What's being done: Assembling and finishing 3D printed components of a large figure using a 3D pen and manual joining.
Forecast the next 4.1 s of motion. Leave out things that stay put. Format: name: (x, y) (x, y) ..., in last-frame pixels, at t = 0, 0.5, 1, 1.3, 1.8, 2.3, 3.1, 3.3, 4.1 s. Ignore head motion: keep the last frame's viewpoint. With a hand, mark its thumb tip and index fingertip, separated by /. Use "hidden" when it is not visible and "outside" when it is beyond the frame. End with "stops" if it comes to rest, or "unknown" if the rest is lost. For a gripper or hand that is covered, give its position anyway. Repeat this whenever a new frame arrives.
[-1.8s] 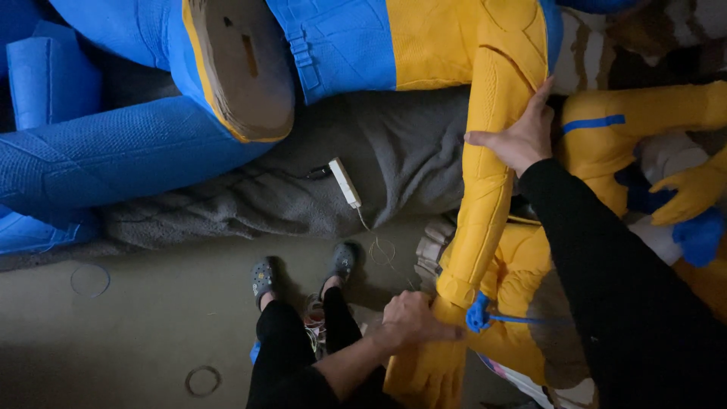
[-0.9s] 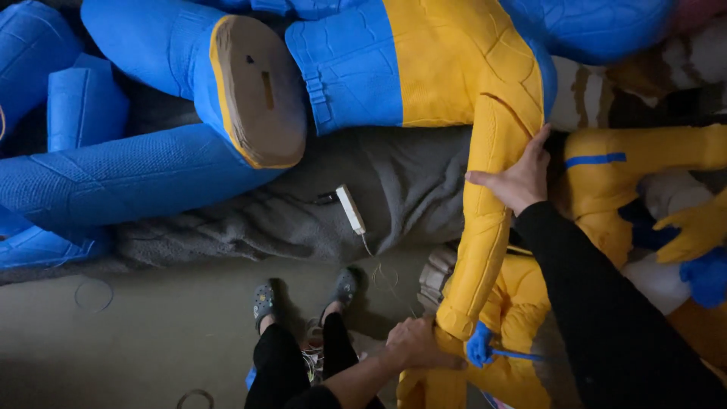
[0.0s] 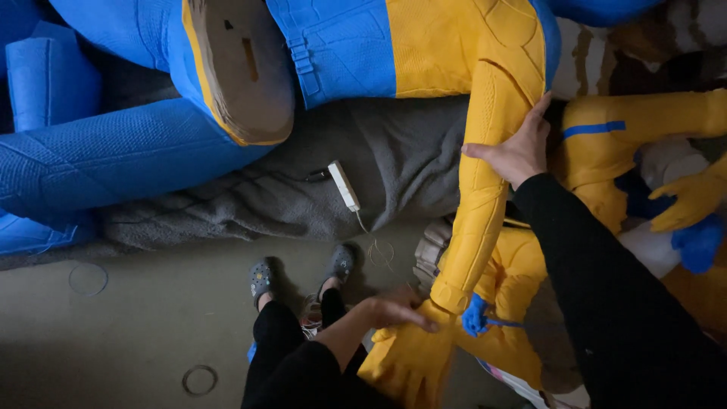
yellow printed arm: (483, 191) (482, 188) (491, 177) (493, 168) (474, 185) (466, 182) (473, 182) (474, 181) (472, 166)
yellow printed hand: (411, 357) (412, 358) (431, 358) (434, 360) (406, 350) (393, 332) (406, 316) (405, 317) (399, 308)
left hand: (433, 329)/(435, 323) (443, 339)/(432, 311) (455, 333)/(457, 326) (461, 330)/(461, 298) (435, 324)/(424, 296) (421, 306)/(419, 287) (401, 309)/(400, 289) (398, 330)/(397, 308) (392, 347)/(390, 323)
right hand: (469, 150)/(559, 92) (470, 149)/(548, 92) (480, 144)/(546, 85) (485, 142)/(557, 82) (468, 157)/(552, 102) (456, 161)/(542, 112) (469, 171)/(547, 128) (469, 172)/(547, 128) (469, 164)/(544, 126)

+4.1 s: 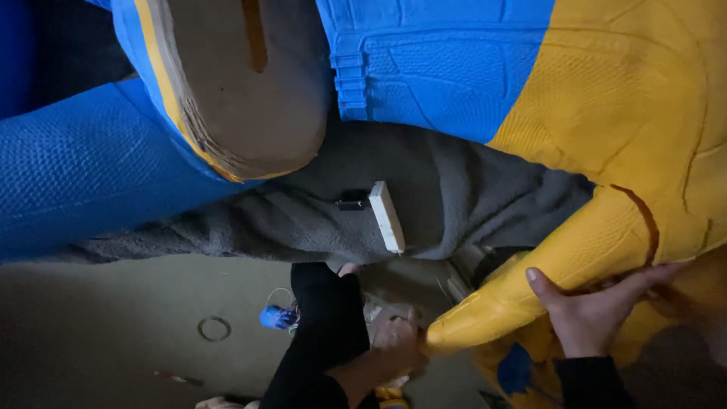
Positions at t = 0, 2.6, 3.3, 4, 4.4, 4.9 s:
yellow printed arm: (540, 278) (539, 335) (550, 392) (508, 406) (503, 383) (486, 301)
yellow printed hand: (391, 396) hidden hidden outside outside outside
left hand: outside outside/(411, 392) unknown
right hand: (537, 274)/(679, 268) (545, 310)/(694, 309) (604, 355)/(697, 311) (621, 349)/(687, 311) (603, 315)/(655, 271) (572, 228)/(616, 196)

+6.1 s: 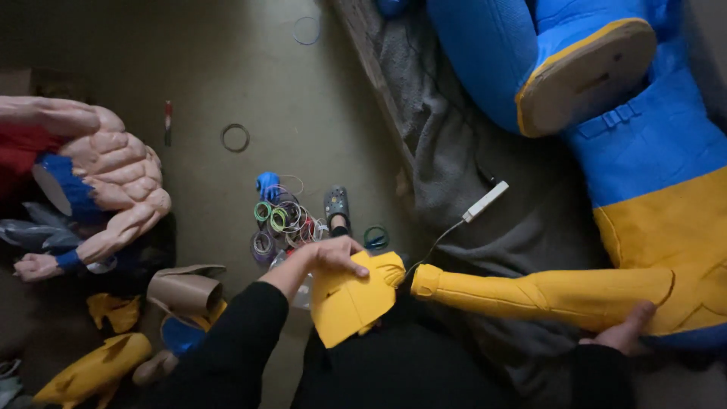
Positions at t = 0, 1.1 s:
yellow printed arm: (543, 294) (555, 307)
yellow printed hand: (354, 295) (377, 284)
left hand: (367, 275)/(373, 267) (390, 274)/(402, 263)
right hand: (649, 304)/(648, 323) (655, 315)/(658, 343)

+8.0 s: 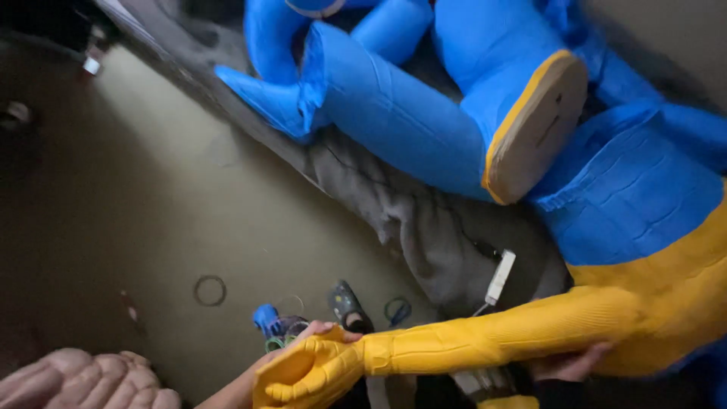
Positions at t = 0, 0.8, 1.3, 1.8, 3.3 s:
yellow printed hand: hidden outside (93, 367) hidden outside

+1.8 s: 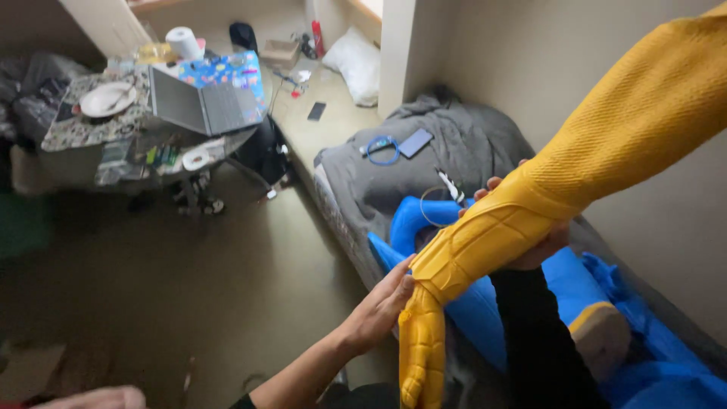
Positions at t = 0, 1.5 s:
yellow printed arm: (557, 182) outside
yellow printed hand: (421, 347) (511, 283)
left hand: (412, 278)/(423, 253) (598, 235)/(609, 254)
right hand: (573, 225)/(526, 171) outside

